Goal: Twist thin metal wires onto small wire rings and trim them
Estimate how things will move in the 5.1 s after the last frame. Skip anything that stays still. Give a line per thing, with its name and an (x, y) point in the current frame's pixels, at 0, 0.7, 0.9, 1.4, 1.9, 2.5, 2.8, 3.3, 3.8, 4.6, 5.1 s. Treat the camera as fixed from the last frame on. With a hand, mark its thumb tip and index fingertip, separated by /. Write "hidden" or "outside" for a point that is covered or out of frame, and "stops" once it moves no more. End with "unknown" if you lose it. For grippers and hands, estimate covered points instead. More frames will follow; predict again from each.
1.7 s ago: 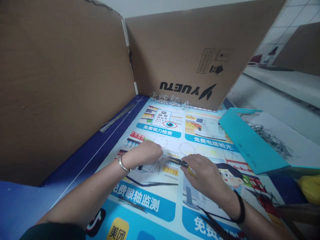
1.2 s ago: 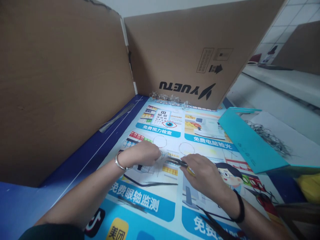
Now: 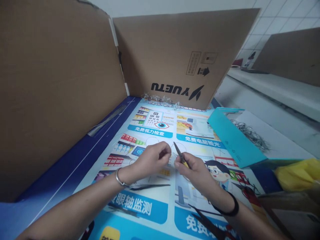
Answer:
yellow-handled pliers: (182, 158) (183, 158) (184, 156) (181, 156) (179, 157) (179, 158) (179, 158) (179, 158) (181, 161) (180, 158) (173, 162)
small wire ring with thin wire: (171, 159) (175, 157) (172, 152) (166, 152) (165, 153) (165, 154) (165, 154) (165, 153) (166, 153) (165, 151) (167, 156)
left hand: (168, 155)/(170, 156) (175, 155)/(173, 159) (169, 148)/(167, 152) (164, 140)/(161, 145) (165, 142)/(162, 146) (166, 143)/(162, 147) (166, 143)/(163, 147) (166, 143)/(163, 147) (167, 143)/(164, 148) (166, 147)/(163, 149) (169, 150)/(166, 153)
right hand: (176, 162)/(179, 165) (176, 161)/(179, 165) (178, 160)/(179, 161) (185, 157)/(182, 152) (186, 157)/(182, 153) (187, 157)/(181, 154) (187, 158)/(181, 154) (186, 159)/(182, 153) (185, 164)/(182, 164) (185, 159)/(181, 154) (183, 162)/(178, 156)

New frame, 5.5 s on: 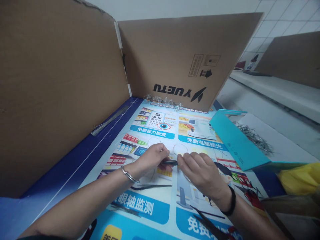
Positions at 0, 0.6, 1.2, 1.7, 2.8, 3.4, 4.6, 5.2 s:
yellow-handled pliers: (175, 163) (175, 163) (177, 162) (180, 167) (178, 163) (178, 163) (179, 162) (184, 157)
left hand: (172, 152)/(168, 155) (172, 152)/(169, 155) (171, 149)/(167, 153) (170, 152)/(170, 157) (148, 151)/(148, 154) (155, 156)/(157, 156) (146, 167)/(147, 168) (161, 145)/(168, 143)
right hand: (184, 163)/(178, 158) (184, 163)/(178, 158) (184, 164)/(179, 160) (183, 169)/(180, 167) (182, 164)/(178, 160) (183, 164)/(178, 160) (182, 164)/(178, 159) (181, 161)/(180, 156)

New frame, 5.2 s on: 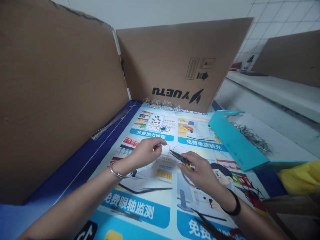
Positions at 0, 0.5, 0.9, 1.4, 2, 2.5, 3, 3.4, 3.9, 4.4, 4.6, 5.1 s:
yellow-handled pliers: (183, 159) (185, 160) (184, 160) (188, 156) (182, 159) (181, 161) (181, 160) (184, 162) (184, 160) (177, 163) (176, 164) (175, 164)
small wire ring with thin wire: (166, 147) (174, 161) (177, 161) (176, 155) (171, 155) (170, 156) (169, 155) (169, 154) (167, 153) (167, 158) stops
left hand: (160, 147)/(166, 146) (169, 158)/(171, 160) (174, 159)/(175, 164) (170, 150)/(169, 154) (168, 148)/(161, 150) (168, 149)/(162, 150) (168, 147)/(162, 150) (169, 148)/(164, 152) (166, 145)/(163, 149) (167, 151)/(164, 153) (168, 151)/(164, 153) (169, 153)/(166, 155)
right hand: (180, 163)/(179, 158) (179, 164)/(179, 165) (178, 165)/(182, 169) (183, 159)/(183, 157) (189, 159)/(184, 155) (189, 160)/(183, 156) (188, 160)/(183, 156) (186, 163)/(185, 164) (186, 161)/(184, 158) (185, 163)/(180, 157) stops

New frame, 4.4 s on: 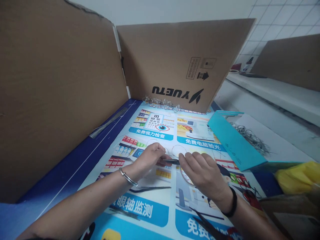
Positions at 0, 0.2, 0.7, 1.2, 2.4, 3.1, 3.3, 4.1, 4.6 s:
yellow-handled pliers: (177, 162) (175, 163) (174, 163) (174, 164) (175, 164) (178, 167) (177, 164) (168, 174) (169, 174)
left hand: (167, 150)/(164, 152) (168, 150)/(164, 152) (169, 152)/(166, 154) (170, 153)/(166, 155) (169, 149)/(167, 154) (171, 154)/(172, 158) (169, 151)/(169, 155) (148, 156)/(149, 158) (149, 160)/(150, 162)
right hand: (185, 162)/(179, 156) (184, 163)/(179, 157) (183, 163)/(178, 158) (182, 164)/(177, 158) (182, 165)/(178, 161) (181, 170)/(179, 168) (179, 169)/(177, 165) (172, 174)/(171, 171) (174, 175)/(172, 172)

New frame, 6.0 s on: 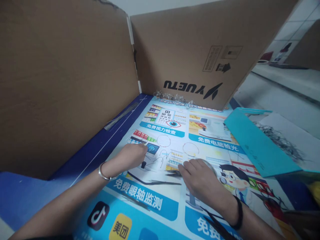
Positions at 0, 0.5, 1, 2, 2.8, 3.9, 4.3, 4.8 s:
yellow-handled pliers: (177, 173) (177, 173) (183, 165) (179, 170) (183, 168) (191, 160) (193, 157) (189, 158)
small wire ring with thin wire: hidden hidden hidden hidden hidden (185, 160) (174, 146) (177, 152)
left hand: (141, 153)/(141, 155) (141, 153)/(142, 155) (142, 154)/(141, 156) (142, 155)/(140, 158) (143, 151)/(144, 153) (186, 154)/(188, 158) (172, 135)/(171, 140) (177, 142)/(174, 147)
right hand: (185, 173)/(180, 169) (185, 173)/(181, 170) (191, 167)/(185, 160) (187, 171)/(182, 164) (183, 171)/(182, 166) unknown

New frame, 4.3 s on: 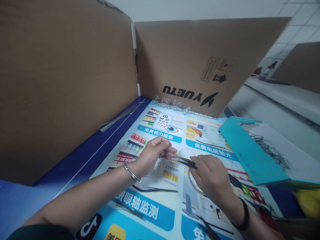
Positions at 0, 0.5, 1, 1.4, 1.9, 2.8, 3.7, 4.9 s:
yellow-handled pliers: (191, 164) (188, 164) (187, 165) (187, 166) (190, 170) (181, 169) (180, 169) (184, 173)
small wire ring with thin wire: (173, 152) (176, 159) (176, 159) (176, 159) (180, 161) (180, 161) (181, 162) (185, 165)
left hand: (171, 141)/(171, 146) (177, 148)/(173, 153) (177, 150)/(174, 155) (178, 151)/(174, 156) (179, 157)/(180, 162) (180, 156)/(181, 160) (180, 156)/(181, 160) (181, 160)/(187, 166)
right hand: (192, 166)/(190, 160) (196, 166)/(189, 158) (195, 166)/(189, 159) (195, 166)/(188, 160) (191, 173)/(191, 173) (189, 170)/(183, 162) (188, 170)/(183, 162) (187, 175)/(183, 172)

